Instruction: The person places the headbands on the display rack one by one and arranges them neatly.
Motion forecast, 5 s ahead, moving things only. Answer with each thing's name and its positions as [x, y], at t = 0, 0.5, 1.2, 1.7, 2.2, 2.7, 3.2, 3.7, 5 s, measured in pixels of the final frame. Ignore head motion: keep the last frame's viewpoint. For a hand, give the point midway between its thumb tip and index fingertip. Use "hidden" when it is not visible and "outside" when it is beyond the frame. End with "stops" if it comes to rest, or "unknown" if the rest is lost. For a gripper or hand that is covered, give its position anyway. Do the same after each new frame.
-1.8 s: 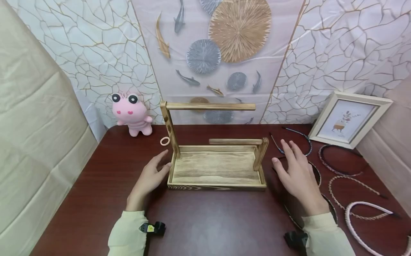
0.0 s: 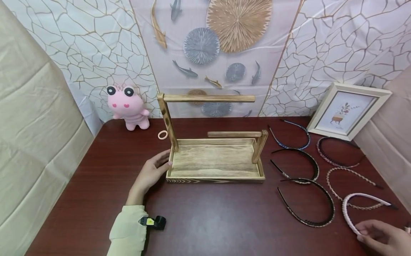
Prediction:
pale pink wrapped headband: hidden hidden [353, 178] [347, 155] [322, 125] [299, 99] [271, 87] [229, 87] [173, 102]

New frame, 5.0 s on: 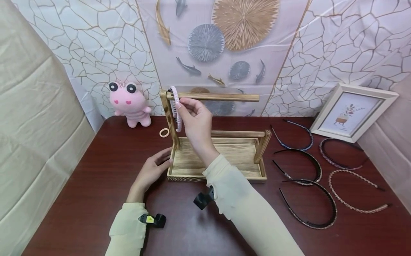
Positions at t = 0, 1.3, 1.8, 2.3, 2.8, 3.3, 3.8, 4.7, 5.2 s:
pale pink wrapped headband: [176, 100] [164, 107] stops
black and gold toothed headband: [335, 208] [335, 208] [335, 208] [335, 208] [335, 208] [333, 204] [334, 204] [337, 205] [337, 195]
right hand: [181, 102] [210, 117] [271, 143] [326, 175] [338, 195] [336, 201] [335, 201] [340, 200] [341, 194]

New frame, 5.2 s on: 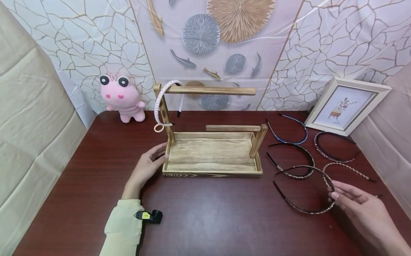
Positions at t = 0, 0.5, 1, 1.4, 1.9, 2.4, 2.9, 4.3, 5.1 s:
black and gold toothed headband: [333, 189] [333, 182] [333, 173] [335, 166] [330, 154] [323, 139] [319, 124] [242, 87] [192, 95]
right hand: [335, 187] [334, 185] [334, 176] [334, 167] [330, 158] [326, 144] [322, 125] [246, 83] [199, 96]

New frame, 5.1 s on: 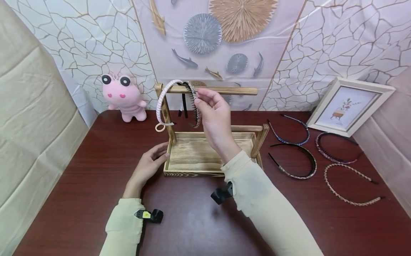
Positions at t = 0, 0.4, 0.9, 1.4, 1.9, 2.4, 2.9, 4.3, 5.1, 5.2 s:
black and gold toothed headband: [194, 95] [188, 98] [183, 99] stops
thin tan braided headband: [326, 176] [326, 176] [326, 176] [326, 176] [326, 176] [326, 176] [325, 175] [348, 160] [323, 116] [319, 112]
right hand: [201, 96] [193, 99] [191, 101] [210, 107] [291, 129] [341, 179] [340, 194] [355, 179] [326, 140] [321, 136]

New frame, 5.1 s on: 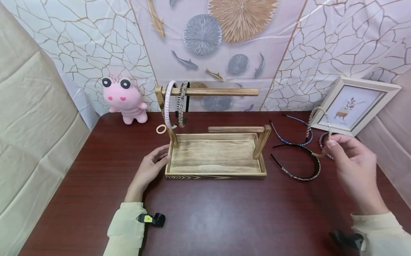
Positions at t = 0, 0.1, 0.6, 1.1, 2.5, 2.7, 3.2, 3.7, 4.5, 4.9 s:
thin tan braided headband: [326, 117] [322, 113] [299, 93] [257, 81] [194, 97] [196, 97] [203, 102] stops
right hand: [329, 142] [324, 137] [298, 115] [261, 104] [199, 113] [202, 112] [237, 110] [323, 117] [340, 153] [339, 157]

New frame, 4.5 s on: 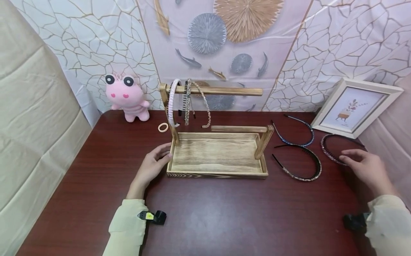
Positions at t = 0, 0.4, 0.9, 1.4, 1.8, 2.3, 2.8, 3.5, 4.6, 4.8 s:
purple beaded headband: [322, 146] [325, 147] [337, 148] [351, 134] [338, 118] [296, 96] [260, 89] [219, 100] [209, 101] [209, 101]
right hand: [341, 154] [341, 158] [347, 154] [357, 144] [340, 132] [298, 112] [264, 106] [227, 112] [216, 113] [217, 112]

